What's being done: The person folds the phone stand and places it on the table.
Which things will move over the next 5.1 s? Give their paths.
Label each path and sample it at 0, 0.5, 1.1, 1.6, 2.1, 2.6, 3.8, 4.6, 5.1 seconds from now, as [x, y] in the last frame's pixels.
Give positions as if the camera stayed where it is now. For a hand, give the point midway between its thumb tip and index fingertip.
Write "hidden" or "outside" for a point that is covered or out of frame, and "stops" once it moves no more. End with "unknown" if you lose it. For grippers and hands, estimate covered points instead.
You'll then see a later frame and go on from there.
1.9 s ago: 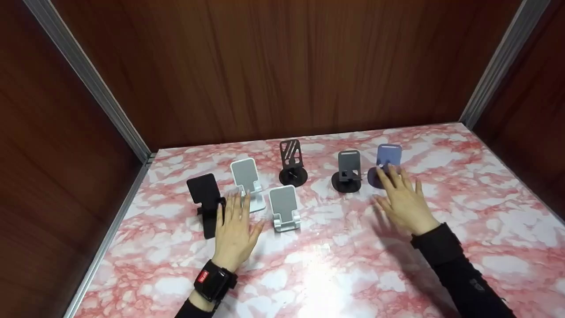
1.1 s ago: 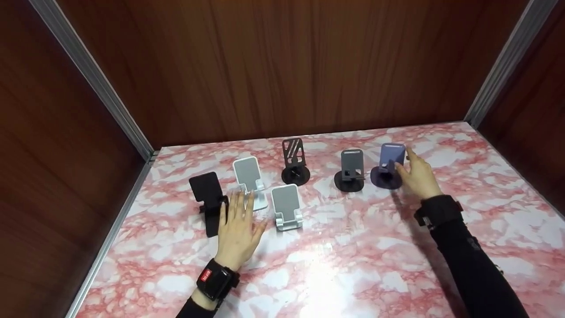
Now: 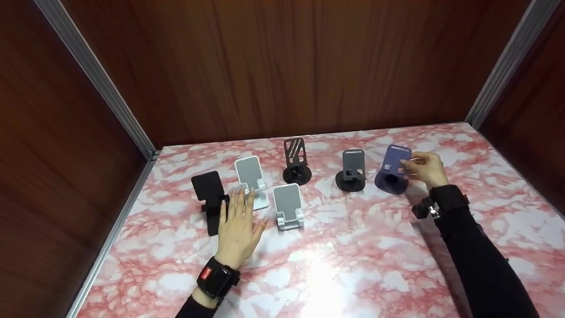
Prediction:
purple phone stand: [394, 169] [398, 171] [391, 168] [371, 174] [358, 180] [357, 181] [350, 184] stops
left hand: [264, 202] [263, 201] [270, 196] [303, 192] [333, 189] [339, 183] [342, 189] [340, 186] [338, 184]
right hand: [405, 159] [412, 159] [407, 157] [385, 162] [373, 170] [372, 171] [367, 176] [368, 178] [370, 180]

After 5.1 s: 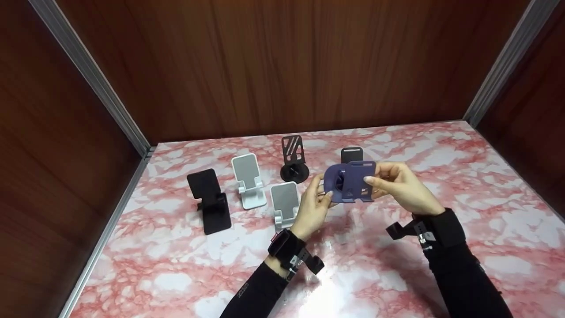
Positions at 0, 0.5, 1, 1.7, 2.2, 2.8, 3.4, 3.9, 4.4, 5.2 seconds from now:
purple phone stand: [350, 182] [350, 184] [352, 187] [350, 186] [347, 183] [348, 183] [347, 187] [344, 190] stops
right hand: [369, 179] [372, 185] [369, 188] [366, 186] [362, 173] [361, 178] [357, 182] [354, 184] stops

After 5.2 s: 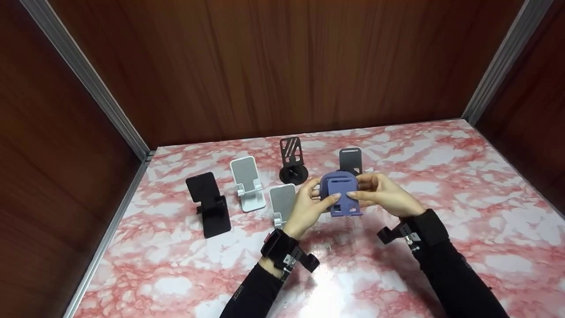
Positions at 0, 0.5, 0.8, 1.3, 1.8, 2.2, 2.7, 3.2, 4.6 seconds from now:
purple phone stand: [341, 193] [341, 193] [341, 194] [339, 195] [340, 194] [342, 192] [349, 188] [363, 191] [400, 189]
left hand: [341, 186] [341, 187] [341, 188] [340, 188] [341, 189] [339, 181] [333, 171] [312, 174] [261, 191]
right hand: [351, 187] [350, 188] [351, 188] [350, 189] [350, 189] [353, 186] [358, 182] [372, 186] [406, 183]

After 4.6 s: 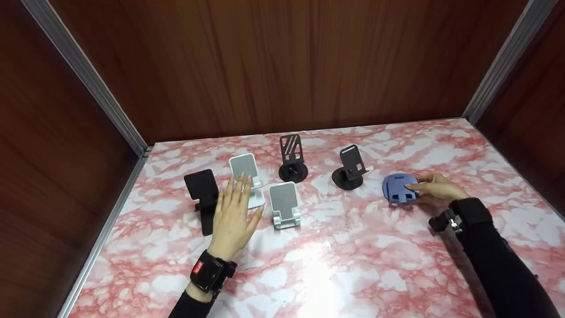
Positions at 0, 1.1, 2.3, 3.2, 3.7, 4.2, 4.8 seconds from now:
left hand: [261, 189] [260, 190] [266, 194] [293, 207] [299, 215] unknown
right hand: [407, 182] [410, 181] [405, 171] [375, 158] [365, 156] [362, 156] [359, 164]

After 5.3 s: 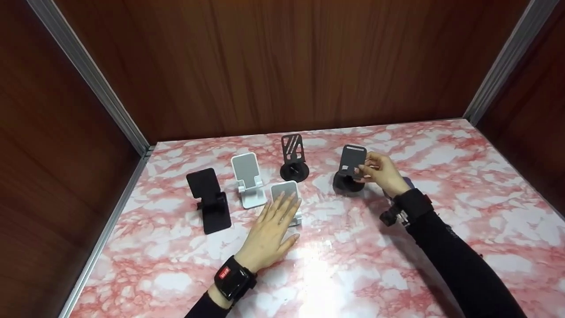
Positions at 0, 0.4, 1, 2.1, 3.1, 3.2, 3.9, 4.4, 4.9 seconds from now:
dark gray round-base phone stand with solid plate: [350, 170] [348, 171] [348, 175] [344, 176] [341, 180] [341, 179] [343, 178] [344, 180] [346, 183]
left hand: [302, 214] [310, 206] [321, 192] [327, 178] [330, 185] [330, 184] [329, 181] [328, 177] [331, 176]
right hand: [361, 161] [361, 165] [361, 170] [358, 171] [360, 173] [361, 173] [365, 175] [367, 179] [368, 182]

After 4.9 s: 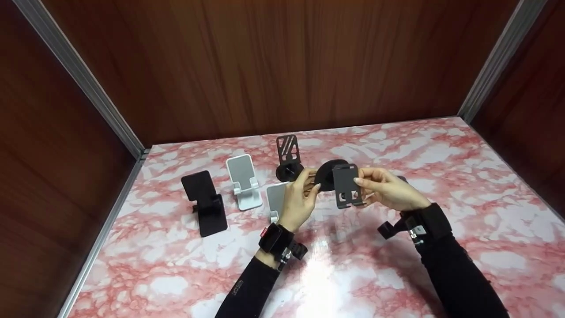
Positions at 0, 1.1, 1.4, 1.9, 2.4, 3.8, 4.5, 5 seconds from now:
right hand: [363, 182] [360, 183] [358, 179] [353, 172] [349, 173] [346, 177] stops

